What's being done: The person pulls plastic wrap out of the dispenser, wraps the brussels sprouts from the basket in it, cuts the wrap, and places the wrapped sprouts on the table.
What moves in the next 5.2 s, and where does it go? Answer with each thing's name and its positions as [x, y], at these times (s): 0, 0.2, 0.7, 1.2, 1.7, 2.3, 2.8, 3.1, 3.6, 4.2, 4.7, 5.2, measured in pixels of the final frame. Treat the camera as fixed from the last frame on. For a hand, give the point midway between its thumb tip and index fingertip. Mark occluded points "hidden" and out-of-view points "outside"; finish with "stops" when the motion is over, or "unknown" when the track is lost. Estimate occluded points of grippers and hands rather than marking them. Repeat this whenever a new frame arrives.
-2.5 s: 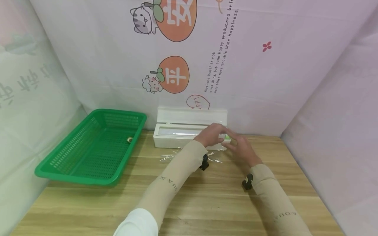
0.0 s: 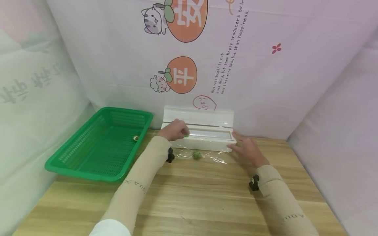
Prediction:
green brussels sprout: [197, 155] [197, 155] [197, 155] [197, 155] [197, 155] [197, 155] [197, 155] [197, 155] [197, 154] [199, 158] [200, 153] [197, 174]
sheet of clear plastic wrap: [198, 155] [198, 155] [198, 155] [198, 155] [198, 155] [198, 155] [202, 158] [200, 156] [200, 154] [200, 150] [206, 158] [202, 173]
light green slide cutter: [186, 136] [173, 135] [163, 134] stops
left hand: [189, 136] [177, 135] [168, 135] [167, 135] [167, 130] [187, 142] [196, 154] [199, 155] [200, 155] [201, 159] [203, 154] [201, 175]
right hand: [233, 138] [233, 139] [234, 139] [234, 139] [238, 136] [220, 147] [207, 156] [203, 157] [202, 156] [203, 159] [204, 155] [202, 176]

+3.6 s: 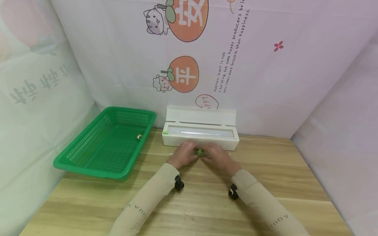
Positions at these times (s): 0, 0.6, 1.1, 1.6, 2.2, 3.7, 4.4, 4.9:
green brussels sprout: [200, 153] [201, 156] [202, 151] [200, 172] [200, 172] [200, 165] [201, 161] [202, 157]
sheet of clear plastic wrap: [200, 151] [199, 147] [202, 150] [200, 168] [198, 171] [201, 164] [200, 160] [202, 157]
left hand: [202, 153] [204, 157] [205, 152] [204, 173] [204, 173] [205, 166] [206, 160] [204, 159]
right hand: [204, 154] [206, 157] [206, 153] [205, 174] [205, 175] [206, 166] [206, 164] [206, 159]

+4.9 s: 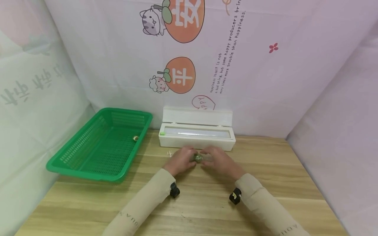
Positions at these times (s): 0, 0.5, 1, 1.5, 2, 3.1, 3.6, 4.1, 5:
green brussels sprout: [198, 158] [197, 155] [199, 158] [197, 163] [187, 160] [184, 157] [188, 154] [191, 150] [190, 142]
sheet of clear plastic wrap: [199, 158] [197, 155] [199, 158] [200, 163] [198, 159] [197, 155] [194, 153] [193, 150] [190, 144]
left hand: [201, 159] [202, 156] [203, 159] [202, 163] [193, 161] [189, 158] [192, 155] [195, 151] [194, 144]
right hand: [203, 159] [202, 156] [205, 159] [204, 162] [220, 154] [221, 154] [217, 155] [205, 157] [193, 158]

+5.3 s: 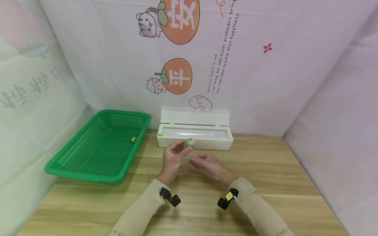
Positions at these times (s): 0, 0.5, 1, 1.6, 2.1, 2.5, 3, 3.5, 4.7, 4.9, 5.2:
green brussels sprout: [190, 144] [191, 147] [195, 152] [205, 152] [210, 151] [211, 152] [210, 151] [208, 150] [206, 147] [202, 148] [197, 151]
sheet of clear plastic wrap: [190, 144] [192, 147] [196, 152] [194, 153] [197, 153] [198, 154] [197, 151] [199, 149] [202, 147] [199, 148] [197, 150]
left hand: [193, 145] [196, 148] [201, 153] [186, 151] [185, 156] [185, 156] [183, 152] [189, 151] [190, 146] [198, 149] [203, 152]
right hand: [193, 159] [208, 148] [201, 152] [210, 151] [216, 151] [217, 152] [217, 151] [214, 150] [213, 148] [209, 148] [204, 151]

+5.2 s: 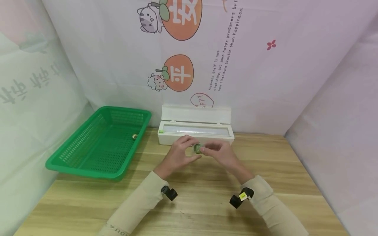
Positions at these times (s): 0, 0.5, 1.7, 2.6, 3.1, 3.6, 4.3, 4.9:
green brussels sprout: [198, 149] [191, 148] [183, 151] [188, 153] [189, 156] [190, 155] [195, 155] [197, 156]
sheet of clear plastic wrap: [198, 148] [193, 147] [187, 150] [189, 153] [190, 156] [191, 155] [195, 155] [197, 156]
left hand: [204, 150] [197, 149] [188, 153] [195, 153] [197, 155] [196, 156] [197, 152] [199, 156]
right hand: [205, 148] [208, 147] [201, 149] [196, 150] [195, 155] [198, 151] [201, 153] [202, 157]

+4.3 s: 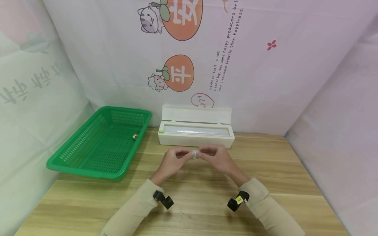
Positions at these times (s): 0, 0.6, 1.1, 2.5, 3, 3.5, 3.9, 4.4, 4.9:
green brussels sprout: [195, 155] [197, 156] [210, 160] [250, 159] [251, 159] stops
sheet of clear plastic wrap: [195, 155] [197, 156] [210, 160] [250, 159] [251, 159] stops
left hand: [198, 153] [199, 156] [213, 161] [253, 160] [253, 160] [243, 157] [228, 154] [193, 138] [175, 132]
right hand: [201, 153] [202, 157] [214, 162] [255, 161] [256, 161] [256, 157] [248, 148] [235, 140] [230, 135]

